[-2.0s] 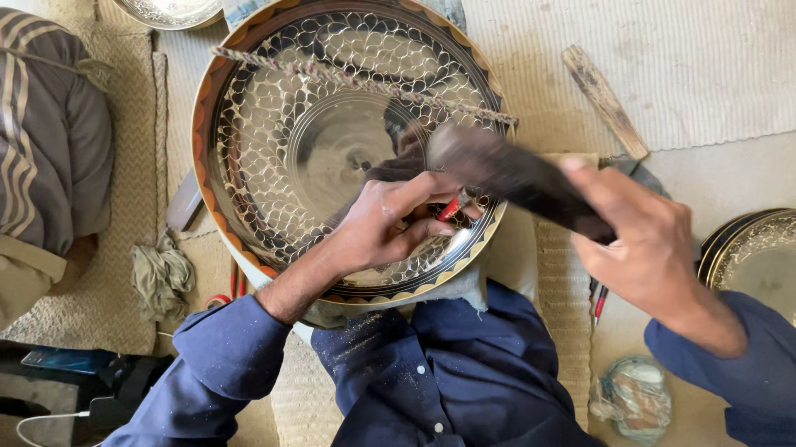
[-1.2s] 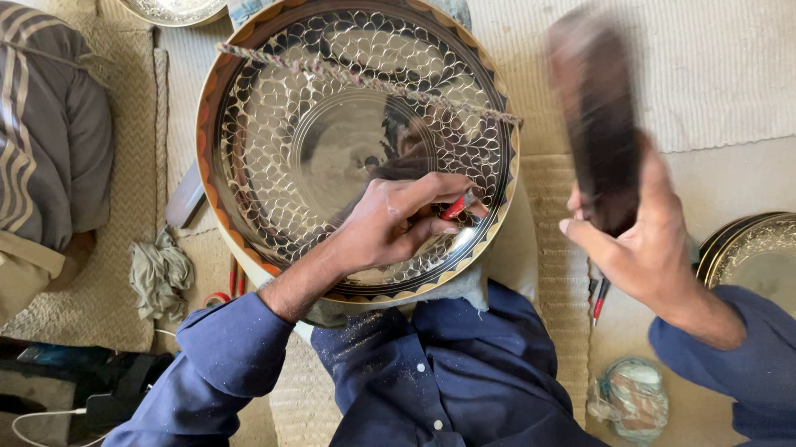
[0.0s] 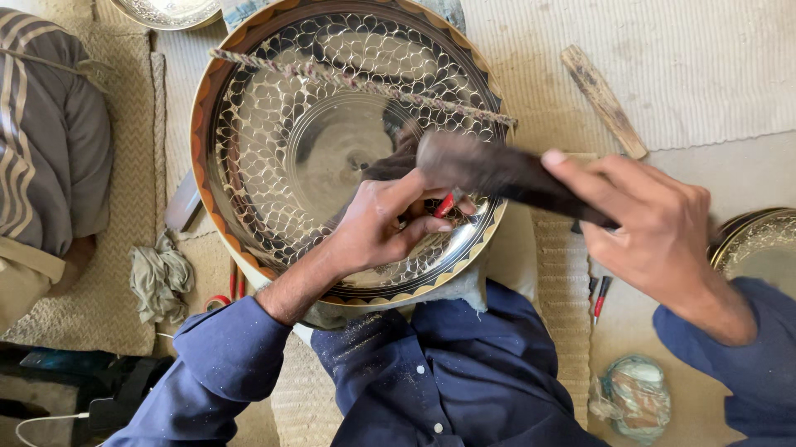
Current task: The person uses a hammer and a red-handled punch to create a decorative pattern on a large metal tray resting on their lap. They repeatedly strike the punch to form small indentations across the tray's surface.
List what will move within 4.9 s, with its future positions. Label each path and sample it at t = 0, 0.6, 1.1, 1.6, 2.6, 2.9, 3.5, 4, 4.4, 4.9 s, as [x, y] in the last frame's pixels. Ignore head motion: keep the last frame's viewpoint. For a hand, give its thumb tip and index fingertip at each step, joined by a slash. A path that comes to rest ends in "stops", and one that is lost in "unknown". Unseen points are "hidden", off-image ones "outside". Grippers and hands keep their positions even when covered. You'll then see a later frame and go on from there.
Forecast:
dark wooden mallet: [535, 180] [610, 111] [583, 139] [543, 187] [624, 173] [688, 136] [544, 148] [577, 117] [525, 159] [538, 149]
left hand: [446, 229]/[458, 184] [446, 225]/[455, 183] [447, 226]/[456, 181] [448, 225]/[461, 186] [450, 212]/[446, 165] [444, 213]/[434, 165] [448, 213]/[446, 168] [448, 210]/[450, 160] [452, 211]/[457, 168] [450, 213]/[457, 165]
right hand: [595, 213]/[565, 162] [572, 203]/[627, 101] [577, 203]/[596, 120] [603, 212]/[562, 160] [556, 238]/[610, 196] [604, 211]/[701, 156] [588, 199]/[590, 116] [581, 188]/[601, 87] [583, 185]/[547, 122] [585, 201]/[581, 107]

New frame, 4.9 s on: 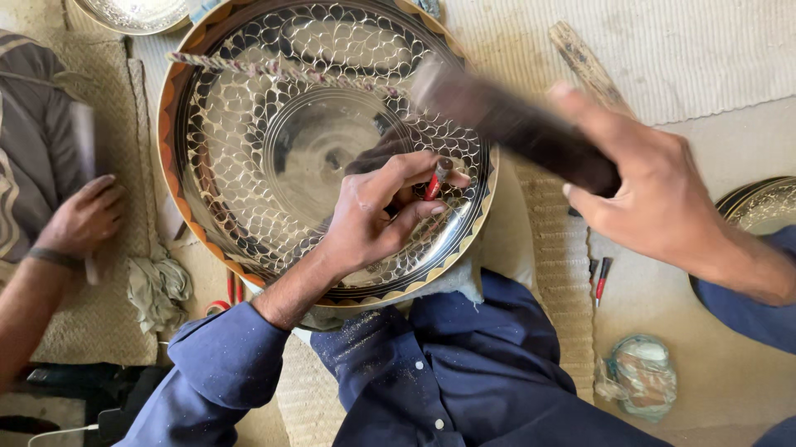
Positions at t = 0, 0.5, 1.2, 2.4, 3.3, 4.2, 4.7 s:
dark wooden mallet: [522, 132] [561, 117] [543, 168] [570, 113] [590, 109] [564, 117] [527, 142]
left hand: [438, 204]/[440, 155] [440, 207]/[442, 160] [439, 209]/[444, 171] [441, 207]/[444, 156] stops
right hand: [575, 181]/[562, 84] [572, 193]/[598, 86] [604, 189]/[550, 130] [576, 186]/[605, 82] [583, 176]/[616, 74] [569, 188]/[586, 80] [574, 184]/[549, 109]

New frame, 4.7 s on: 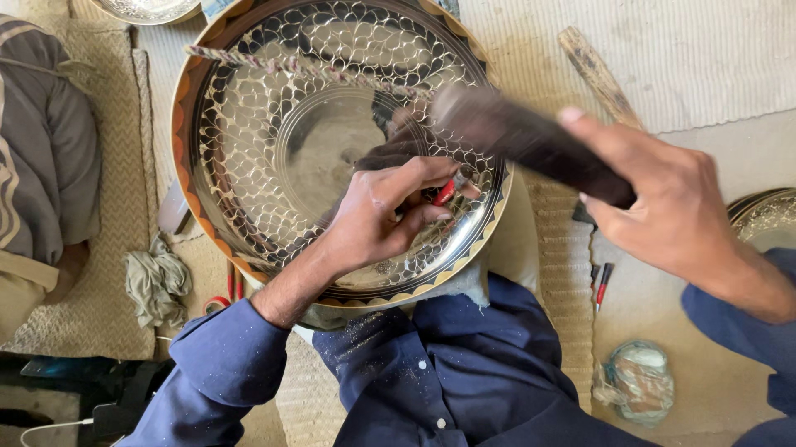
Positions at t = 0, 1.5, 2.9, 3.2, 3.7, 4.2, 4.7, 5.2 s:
dark wooden mallet: [541, 147] [549, 156] [628, 116] [558, 123] [546, 143] [535, 152] [539, 142] [542, 150]
red-handled metal punch: [448, 191] [435, 158] [452, 179] stops
left hand: [446, 211]/[458, 163] [437, 185]/[437, 133] [454, 199]/[464, 153] [449, 204]/[460, 159] [450, 201]/[457, 155] [447, 203]/[449, 162] [450, 202]/[455, 157] [452, 203]/[458, 159]
right hand: [586, 191]/[566, 114] [559, 199]/[598, 132] [593, 183]/[642, 88] [593, 194]/[571, 114] [599, 188]/[578, 102] [588, 191]/[575, 109] [589, 194]/[580, 105] [597, 190]/[588, 112]

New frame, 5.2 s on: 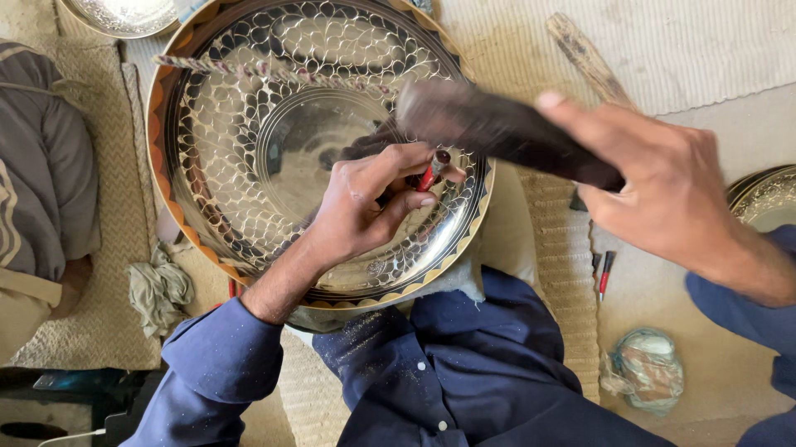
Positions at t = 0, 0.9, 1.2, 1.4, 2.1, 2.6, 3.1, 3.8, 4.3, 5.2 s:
dark wooden mallet: [519, 135] [602, 176] [709, 251] [553, 174] [562, 136] [639, 108] [550, 170] [535, 164] [534, 172] [543, 171]
red-handled metal punch: [432, 174] [445, 189] [443, 191] [445, 191] [454, 186] [454, 186] [449, 189] [436, 195] [437, 198] [439, 201]
left hand: [433, 195]/[435, 151] [442, 208]/[461, 165] [436, 207]/[461, 166] [439, 211]/[457, 164] [445, 211]/[460, 165] [450, 209]/[463, 165] [449, 210]/[471, 171] [445, 224]/[442, 161] [439, 221]/[448, 167] [437, 224]/[433, 187]
right hand: [579, 172]/[559, 93] [535, 234]/[595, 196] [605, 234]/[743, 206] [582, 228]/[617, 168] [586, 195]/[609, 118] [589, 208]/[603, 120] [613, 203]/[611, 135] [509, 221]/[561, 165] [592, 212]/[571, 154] [616, 199]/[553, 139]

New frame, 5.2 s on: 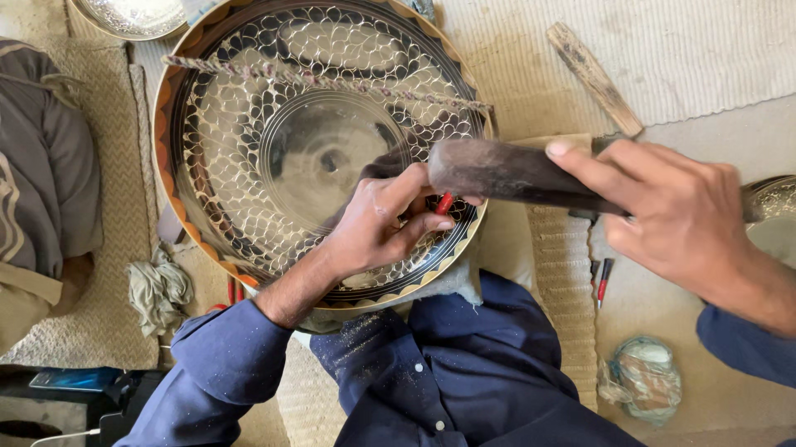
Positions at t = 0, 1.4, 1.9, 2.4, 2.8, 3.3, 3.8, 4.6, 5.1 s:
dark wooden mallet: [547, 176] [551, 131] [543, 148] [629, 105] [540, 133] [578, 109] [549, 134] [549, 275] [528, 313]
red-handled metal punch: [444, 204] [442, 192] [432, 203] [437, 211] [438, 211] [448, 210] [407, 213] [373, 258] [352, 286]
large patterned metal tray: [323, 149] [323, 149] [323, 149] [323, 149] [323, 149] [323, 149] [323, 149] [323, 149] [325, 206]
left hand: [441, 226]/[438, 189] [446, 212]/[444, 165] [440, 227]/[432, 177] [444, 231]/[435, 180] [441, 232]/[436, 180] [452, 232]/[444, 181] [420, 230]/[402, 181] [377, 327]/[342, 287] [365, 284]/[345, 274]
right hand: [617, 204]/[558, 145] [588, 195]/[575, 88] [592, 200]/[567, 119] [587, 184]/[621, 37] [586, 196]/[545, 93] [581, 195]/[575, 57] [575, 194]/[597, 104] [562, 256]/[556, 228] [479, 184]/[501, 201]

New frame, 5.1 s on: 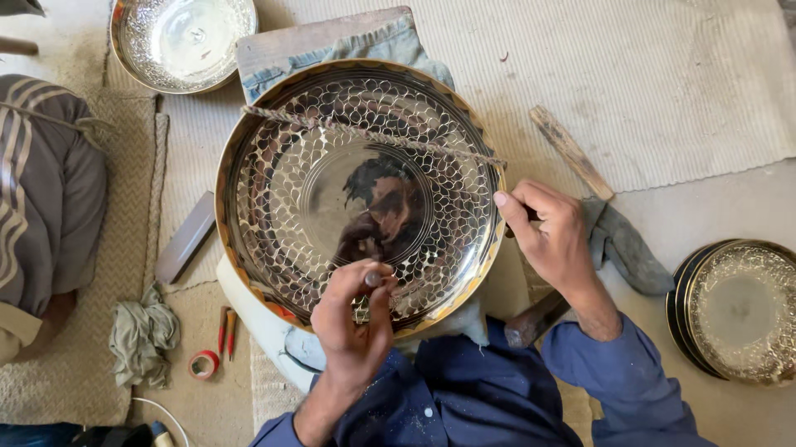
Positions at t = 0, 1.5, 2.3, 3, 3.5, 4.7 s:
dark wooden mallet: [537, 319] [537, 319] [599, 267] [599, 258] [531, 253] [495, 275]
red-handled metal punch: [373, 279] [368, 228] [404, 254] [410, 256] stops
large patterned metal tray: [361, 199] [390, 157] stops
left hand: [384, 279]/[370, 266] [372, 238]/[371, 218] [405, 282]/[409, 227] [406, 283]/[417, 229] [408, 280]/[420, 224] [411, 280]/[425, 229]
right hand: [498, 194]/[517, 212] [517, 223]/[520, 239] [579, 290]/[590, 267] [562, 343]/[563, 289] [533, 316]/[558, 236] [532, 343]/[533, 270]

